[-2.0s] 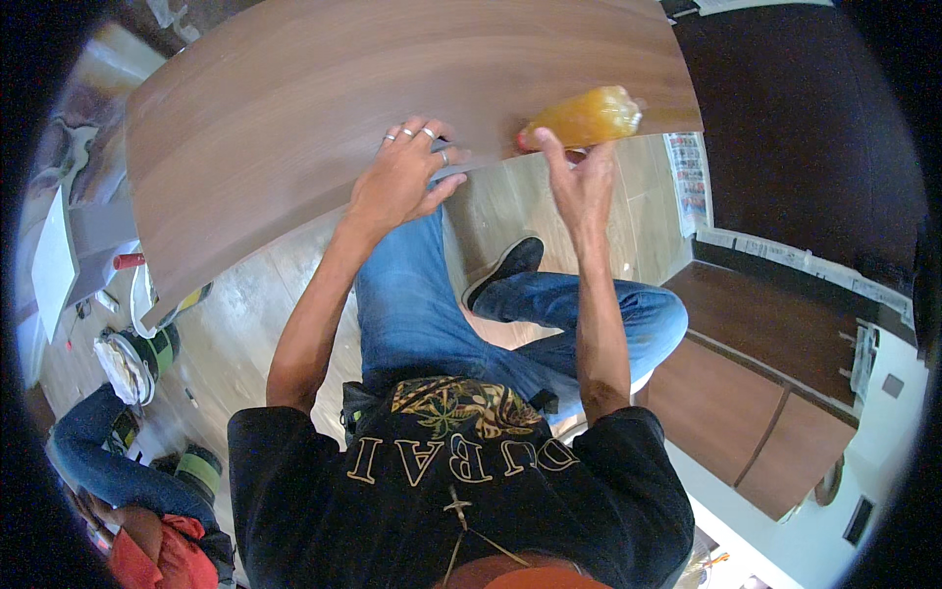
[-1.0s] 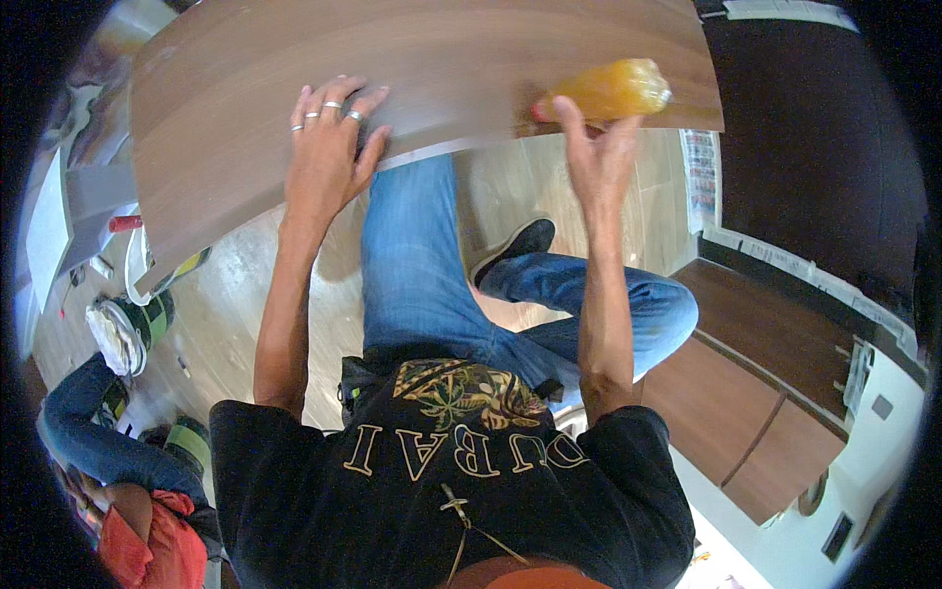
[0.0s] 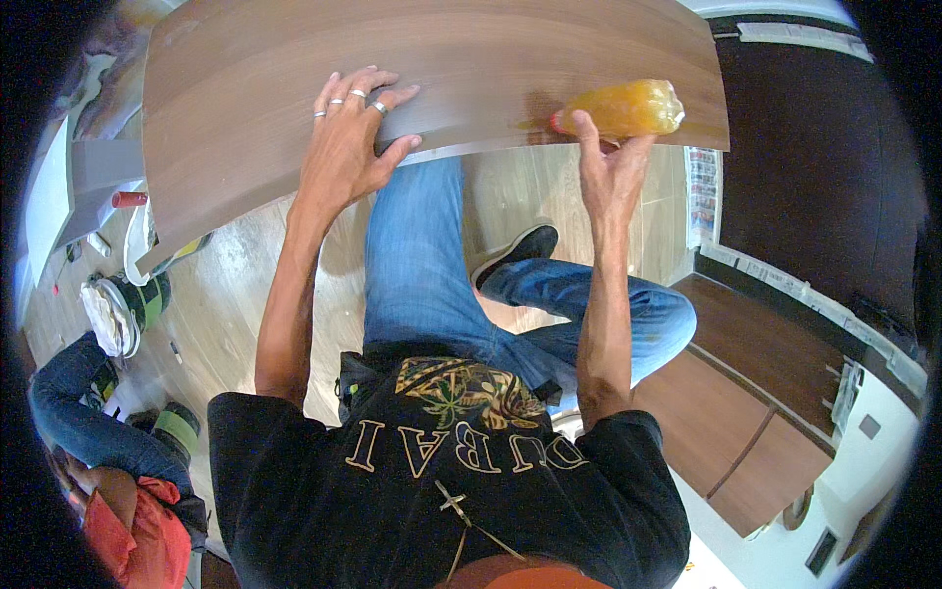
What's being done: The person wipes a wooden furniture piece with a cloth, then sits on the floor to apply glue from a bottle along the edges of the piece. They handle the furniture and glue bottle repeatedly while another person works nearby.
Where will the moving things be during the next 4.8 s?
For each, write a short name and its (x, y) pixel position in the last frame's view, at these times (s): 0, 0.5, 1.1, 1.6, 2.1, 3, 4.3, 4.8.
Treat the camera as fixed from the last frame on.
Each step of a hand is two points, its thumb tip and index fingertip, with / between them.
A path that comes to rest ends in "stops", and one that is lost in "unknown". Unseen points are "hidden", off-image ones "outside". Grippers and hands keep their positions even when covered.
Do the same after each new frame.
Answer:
amber glue bottle with red cap: (621, 110) (573, 106) (603, 114) (521, 101) (537, 104) (658, 181) (612, 128) (605, 126)
left hand: (409, 138)/(410, 92) (406, 136)/(407, 91) (406, 134)/(408, 87) (399, 134)/(406, 88) (401, 133)/(407, 87) (397, 133)/(406, 89) (387, 124)/(394, 88) (433, 103)/(438, 59)
right hand: (567, 118)/(600, 109) (534, 122)/(580, 100) (554, 125)/(589, 110) (478, 125)/(521, 102) (482, 124)/(522, 105) (645, 171)/(657, 163) (645, 136)/(624, 115) (634, 133)/(610, 107)

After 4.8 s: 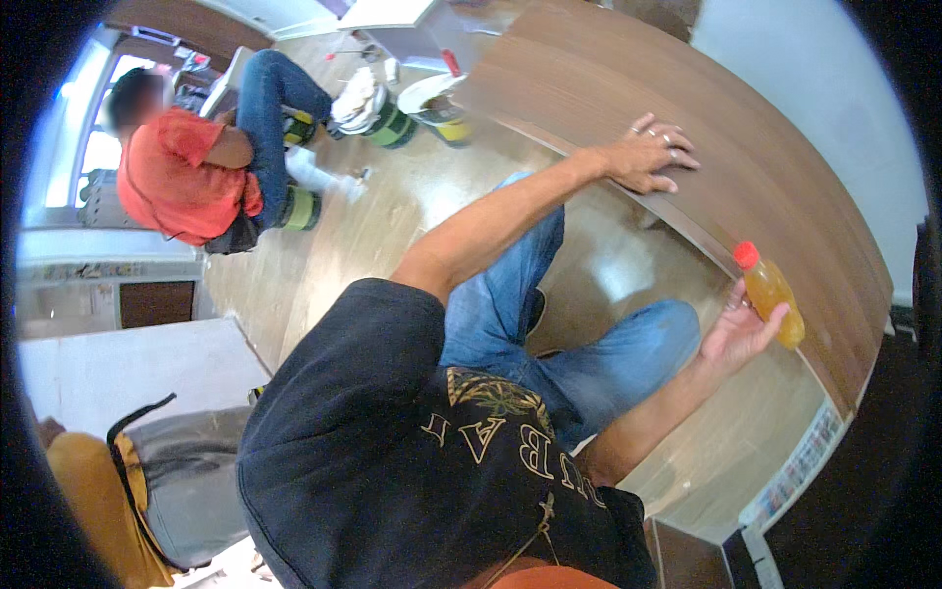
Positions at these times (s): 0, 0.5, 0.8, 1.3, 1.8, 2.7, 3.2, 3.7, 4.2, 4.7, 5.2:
amber glue bottle with red cap: (770, 294) (772, 306) (783, 302) (765, 273) (757, 258) (763, 247) (738, 219) (762, 251) (723, 207) (712, 195) (722, 210)
long brown edge banding strip: (680, 211) (680, 211) (661, 202) (620, 162) (606, 154) stops
left hand: (674, 193)/(696, 168) (677, 188)/(699, 166) (674, 176)/(695, 162) (593, 142)/(620, 123) (600, 154)/(631, 129) (597, 151)/(629, 126) (597, 151)/(629, 126) (600, 154)/(633, 129) stops
right hand: (786, 312)/(782, 284) (784, 318)/(784, 292) (794, 318)/(798, 301) (765, 261)/(776, 268) (747, 237)/(773, 258) (734, 229)/(776, 252) (708, 207)/(751, 226) (730, 226)/(771, 251) (690, 194)/(736, 213) (677, 181)/(722, 198) (682, 188)/(723, 207)

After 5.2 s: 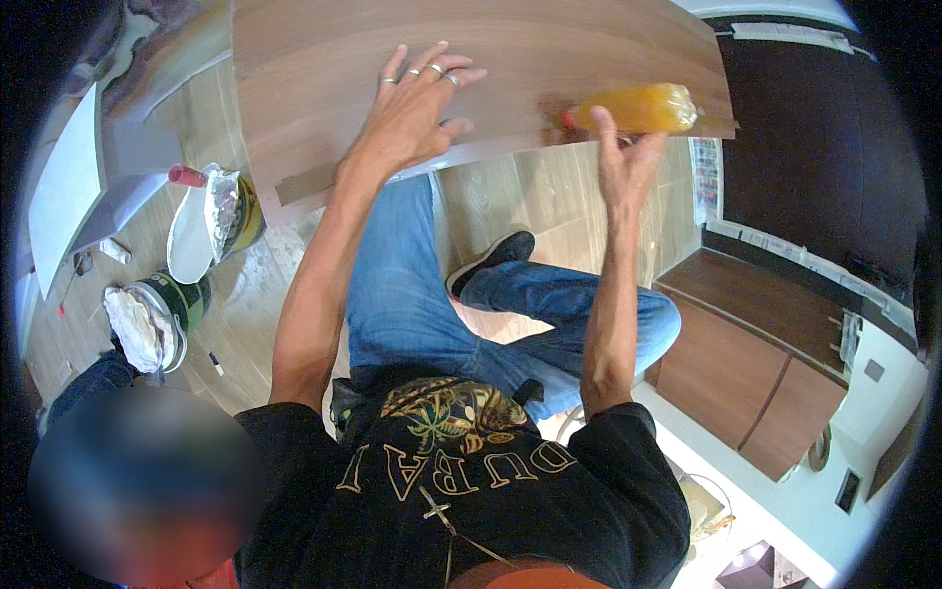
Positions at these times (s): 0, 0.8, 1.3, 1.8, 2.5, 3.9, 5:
amber glue bottle with red cap: (634, 110) (592, 94) (601, 103) (610, 104) (577, 93) (471, 94) (528, 103)
left hand: (456, 120)/(476, 74) (447, 119)/(474, 72) (451, 121)/(473, 73) (461, 122)/(476, 72) (365, 139)/(367, 85) (363, 140)/(367, 89) (315, 168)/(270, 115)
right hand: (586, 111)/(623, 101) (548, 107)/(593, 91) (560, 114)/(602, 101) (557, 107)/(604, 95) (521, 103)/(572, 84) (429, 134)/(477, 95) (464, 132)/(514, 101)

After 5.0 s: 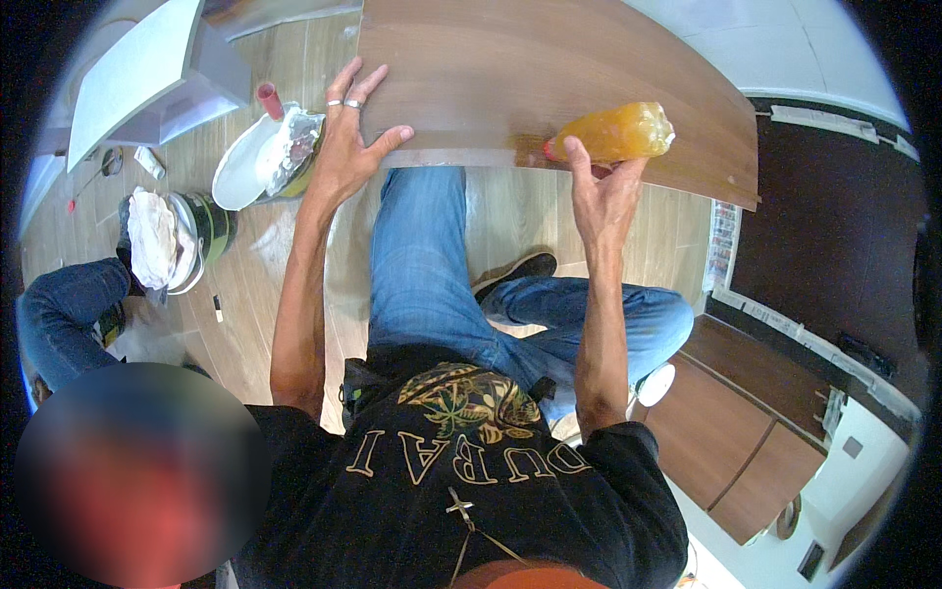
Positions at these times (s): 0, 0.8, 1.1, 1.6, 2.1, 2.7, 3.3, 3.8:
amber glue bottle with red cap: (612, 134) (560, 114) (591, 127) (593, 132) (545, 117) (524, 102) (486, 95) (461, 107)
left hand: (411, 133)/(385, 71) (413, 131)/(386, 68) (415, 130)/(385, 66) (413, 130)/(386, 67) (395, 125)/(384, 72) (389, 127)/(380, 69) stops
right hand: (557, 141)/(599, 130) (500, 134)/(553, 109) (525, 135)/(567, 118) (539, 132)/(587, 120) (501, 133)/(543, 114) (464, 128)/(507, 106) (431, 133)/(484, 98) (415, 143)/(462, 107)

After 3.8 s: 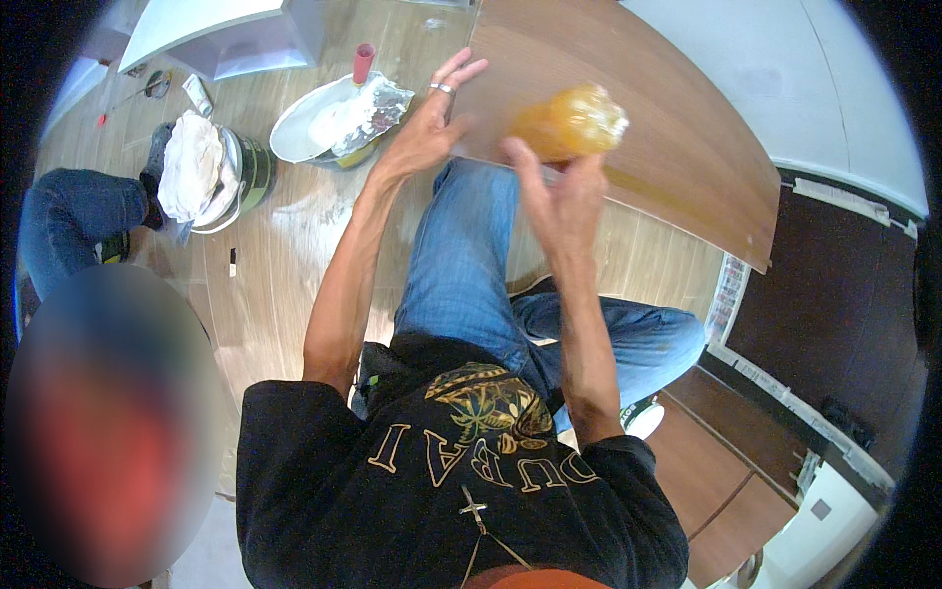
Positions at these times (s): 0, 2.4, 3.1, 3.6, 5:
amber glue bottle with red cap: (565, 125) (533, 129) (556, 135) (691, 192) (610, 239)
left hand: (481, 120)/(487, 66) (483, 122)/(466, 71) (481, 116)/(467, 65) (465, 109)/(451, 73) (482, 161)/(527, 110)
right hand: (517, 144)/(564, 125) (512, 133)/(554, 119) (527, 140)/(579, 121) (639, 174)/(678, 176) (592, 234)/(587, 226)

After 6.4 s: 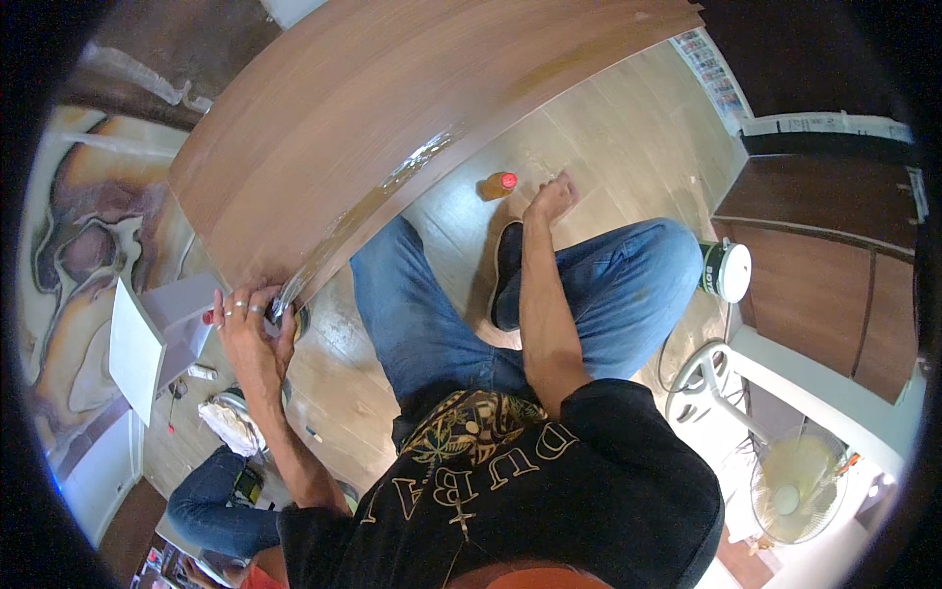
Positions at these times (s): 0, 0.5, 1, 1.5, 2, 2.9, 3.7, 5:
long brown edge banding strip: (464, 125) (465, 169) (466, 139) (461, 194) (481, 267) hidden outside outside
left hand: (282, 312)/(271, 289) (282, 387)/(271, 362) (300, 392)/(288, 371) (321, 431)/(299, 408) outside unknown
right hand: (565, 171)/(561, 178) (550, 151)/(515, 146) (592, 105)/(519, 108) outside unknown

